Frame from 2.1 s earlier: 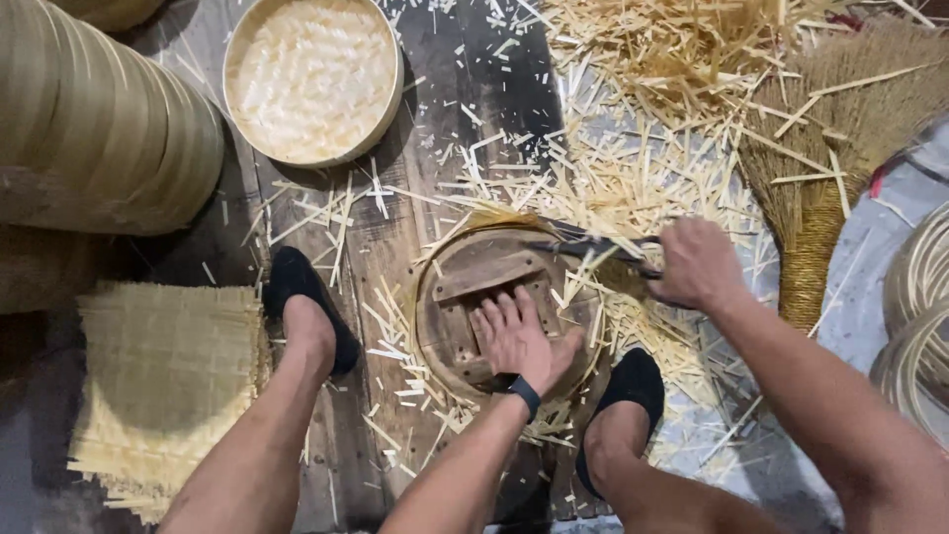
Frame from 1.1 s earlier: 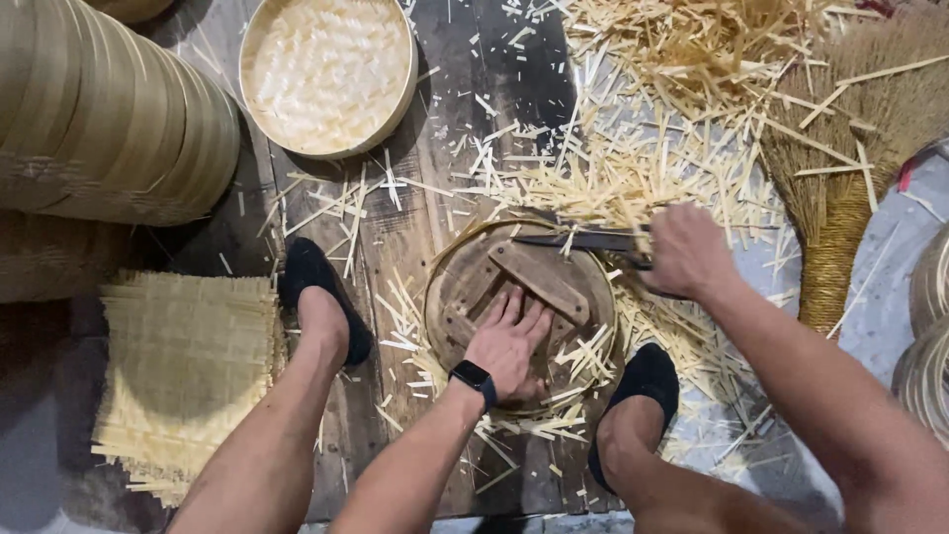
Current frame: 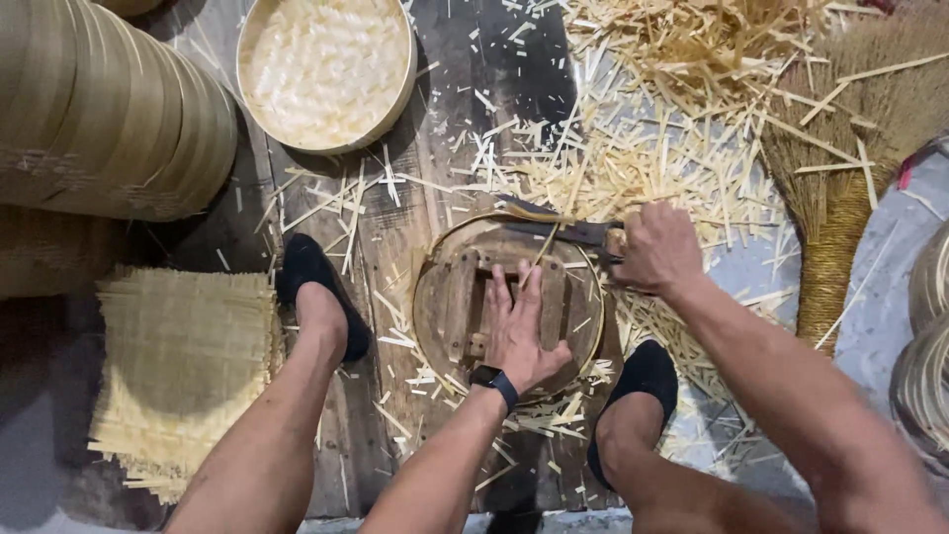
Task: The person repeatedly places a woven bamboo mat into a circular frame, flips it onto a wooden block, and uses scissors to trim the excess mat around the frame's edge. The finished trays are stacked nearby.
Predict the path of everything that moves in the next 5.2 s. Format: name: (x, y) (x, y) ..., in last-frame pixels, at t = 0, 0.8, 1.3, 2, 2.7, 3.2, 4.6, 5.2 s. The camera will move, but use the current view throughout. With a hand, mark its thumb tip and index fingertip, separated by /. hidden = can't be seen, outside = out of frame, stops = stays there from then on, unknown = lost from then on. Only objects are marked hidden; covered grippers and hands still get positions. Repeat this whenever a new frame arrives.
black scissors: (586, 234) (600, 241) (617, 251) (595, 239) (675, 227) (712, 222) stops
round wooden block: (509, 309) (498, 313) (506, 311) (515, 312) (514, 319) (526, 326) (524, 307) (539, 284)
round woven bamboo tray: (509, 309) (498, 313) (506, 311) (514, 312) (514, 319) (524, 327) (525, 307) (539, 284)
left hand: (560, 347)/(530, 264) (575, 305)/(501, 281) (570, 348)/(526, 287) (555, 374)/(539, 306) (514, 407)/(544, 340) (560, 229)/(544, 237) (437, 335)/(437, 340) (504, 371)/(495, 378)
right hand: (621, 256)/(646, 247) (631, 279)/(671, 251) (648, 273)/(683, 261) (627, 266)/(656, 255) (703, 268)/(717, 263) (610, 313)/(613, 310) (611, 338)/(617, 331) (626, 329)/(634, 324)

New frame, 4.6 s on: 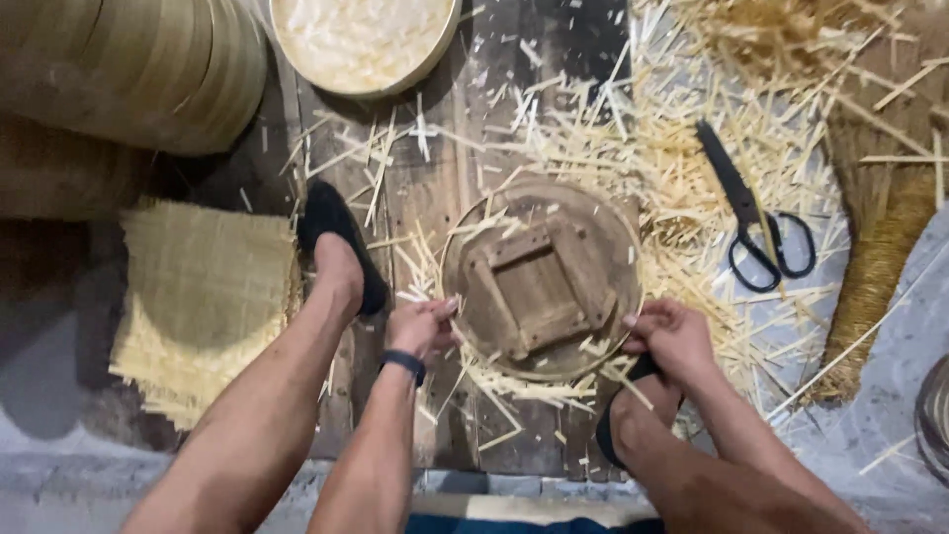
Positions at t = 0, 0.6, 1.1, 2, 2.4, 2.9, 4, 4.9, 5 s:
round wooden block: (543, 282) (560, 260) (578, 193) (642, 256) (594, 356) (571, 251) (582, 245) (568, 232) (629, 223)
round woven bamboo tray: (543, 282) (560, 258) (541, 177) (517, 233) (542, 239) (467, 37) (395, 2) stops
square woven bamboo mat: (205, 304) (205, 304) (205, 304) (205, 304) (205, 304) (205, 304) (205, 304) (283, 241) (438, 234)
left hand: (452, 302)/(450, 307) (516, 344)/(506, 349) (515, 269)/(481, 251) (413, 163)/(423, 209) (647, 324)/(640, 275) (430, 151)/(447, 145) (322, 300)/(295, 293) (355, 330)/(347, 313) (458, 361)/(463, 327)
right hand: (630, 320)/(635, 314) (646, 312)/(655, 308) (576, 221)/(555, 200) (673, 289)/(629, 298) (668, 303)/(638, 318) (675, 305)/(648, 325) (668, 311)/(647, 334) (665, 292)/(645, 316) (697, 277)/(669, 285)

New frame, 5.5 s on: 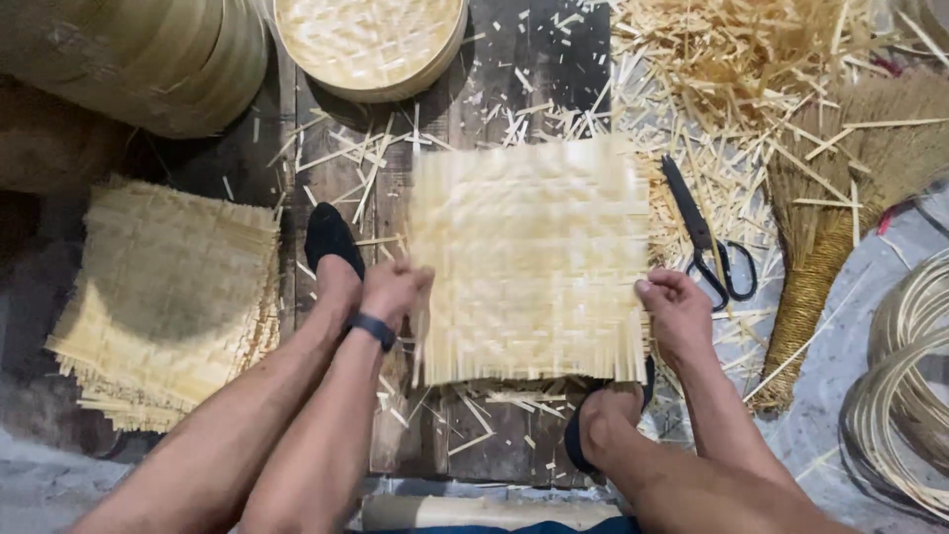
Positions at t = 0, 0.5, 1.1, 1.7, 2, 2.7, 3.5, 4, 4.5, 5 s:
square woven bamboo mat: (529, 261) (537, 248) (537, 239) (515, 256) (508, 257) (539, 245) stops
thin bamboo hoop: hidden hidden hidden outside outside (843, 171) (580, 211) (562, 202) (534, 224) (531, 254)
left hand: (431, 273)/(421, 271) (438, 255)/(428, 253) (428, 250)/(417, 244) (432, 259)/(419, 254) (431, 263)/(419, 256) (554, 218)/(582, 212) (395, 199)/(416, 233) (396, 211)/(411, 241) (408, 223)/(416, 219) (436, 264)/(425, 250)
right hand: (638, 291)/(645, 283) (540, 305)/(542, 258) (532, 300)/(534, 253) (880, 420)/(932, 428) (906, 457)/(914, 457) outside (807, 114)/(777, 176) (764, 169)/(724, 217) (660, 223)/(663, 208) (627, 256)/(641, 245)

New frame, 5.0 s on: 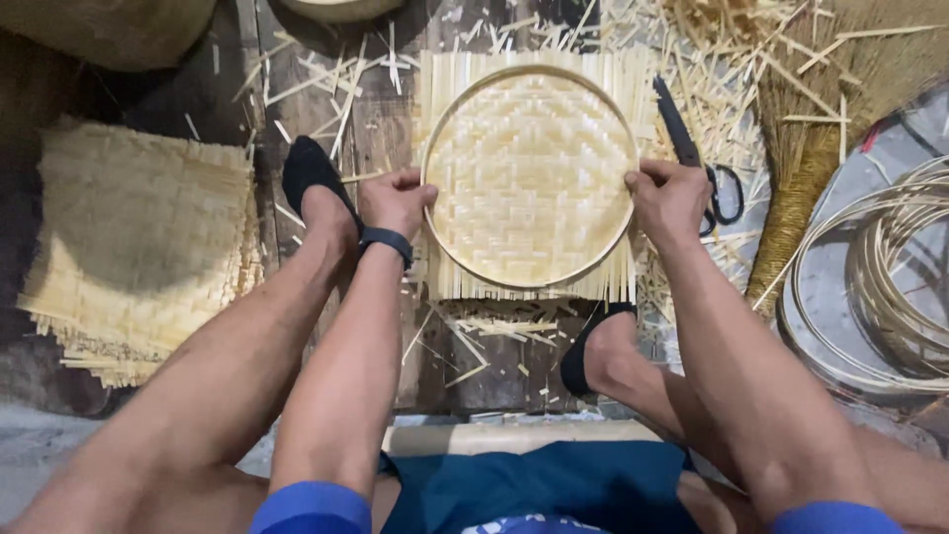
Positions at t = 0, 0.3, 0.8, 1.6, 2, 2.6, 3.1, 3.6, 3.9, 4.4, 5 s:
black scissors: (687, 153) (687, 153) (687, 153) (687, 153) (687, 153) (687, 153) (687, 153) (687, 153) (687, 153) (687, 153) (733, 147)
round wooden block: hidden hidden hidden hidden hidden hidden hidden hidden hidden (506, 201) (519, 223)
square woven bamboo mat: (529, 175) (529, 175) (529, 175) (557, 148) (545, 186) (541, 182) (526, 192) (535, 179) (515, 195) (506, 201) (519, 223)
thin bamboo hoop: (531, 175) (532, 175) (527, 180) (563, 146) (549, 176) (543, 177) (527, 195) (534, 184) (513, 200) (504, 204) (519, 223)
left hand: (430, 188)/(417, 173) (435, 193)/(425, 184) (433, 195)/(423, 188) (552, 38)/(547, 24) (538, 52)/(528, 73) (531, 57)/(517, 83) (469, 99)/(462, 121) (380, 149)/(378, 154) (407, 156)/(419, 169) (351, 110)/(415, 128) (558, 128)/(550, 86)
right hand: (632, 175)/(647, 164) (633, 168)/(642, 160) (627, 170)/(635, 163) (497, 251)/(505, 191) (578, 58)/(580, 39) (632, 91)/(622, 130) (631, 121)/(617, 133) (893, 86)/(865, 97) (630, 197)/(621, 186) (679, 151)/(640, 153) (672, 227)/(711, 204)

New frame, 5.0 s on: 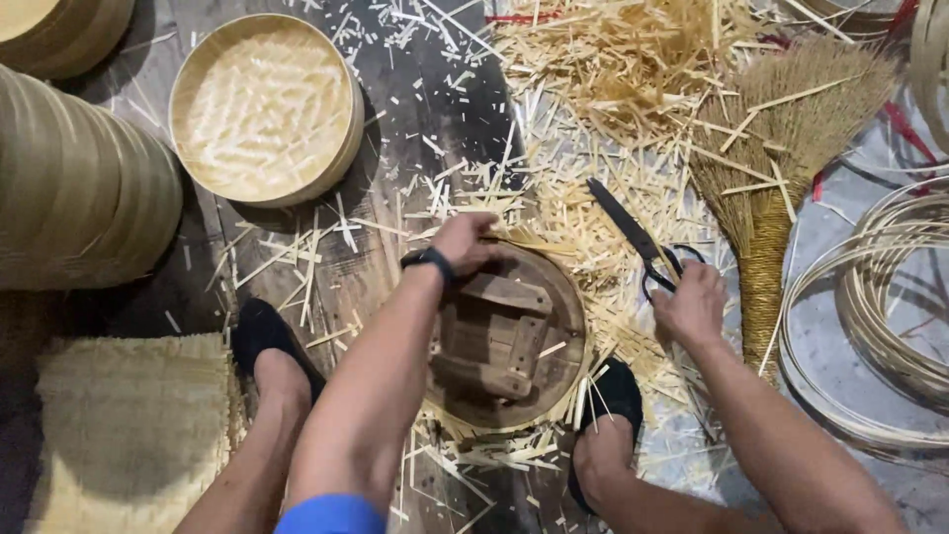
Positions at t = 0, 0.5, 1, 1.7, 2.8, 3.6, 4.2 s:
black scissors: (647, 249) (713, 313) (693, 233) (580, 270) (590, 266) (561, 258) (577, 261)
round wooden block: (492, 335) (490, 334) (489, 337) (474, 329) stops
square woven bamboo mat: (492, 335) (490, 334) (489, 337) (474, 329) stops
thin bamboo hoop: (492, 335) (490, 334) (489, 337) (474, 329) stops
left hand: (504, 241)/(490, 204) (511, 266)/(494, 239) (527, 281)/(438, 302) (539, 338)/(482, 270) (514, 395)/(521, 312) (533, 352)/(476, 304) (524, 402)/(501, 325)
right hand: (657, 293)/(689, 262) (757, 357)/(763, 345) (714, 256)/(713, 250) (601, 294)/(627, 274) (614, 278)/(632, 264) (585, 268)/(600, 266) (606, 272)/(624, 257)

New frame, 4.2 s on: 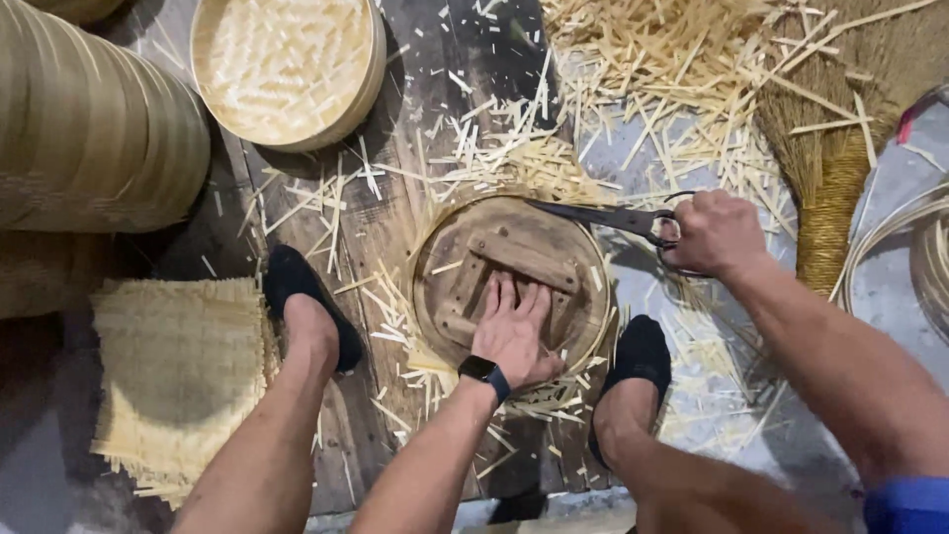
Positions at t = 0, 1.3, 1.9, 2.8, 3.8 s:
black scissors: (630, 221) (585, 217) (610, 223) (583, 214) (590, 209)
left hand: (560, 364)/(541, 284) (562, 316)/(514, 245) (533, 362)/(549, 281) (568, 312)/(516, 268) (521, 375)/(538, 299)
right hand: (663, 234)/(685, 219) (610, 239)/(651, 214) (654, 236)/(673, 216) (620, 227)/(640, 207) (626, 229)/(650, 211)

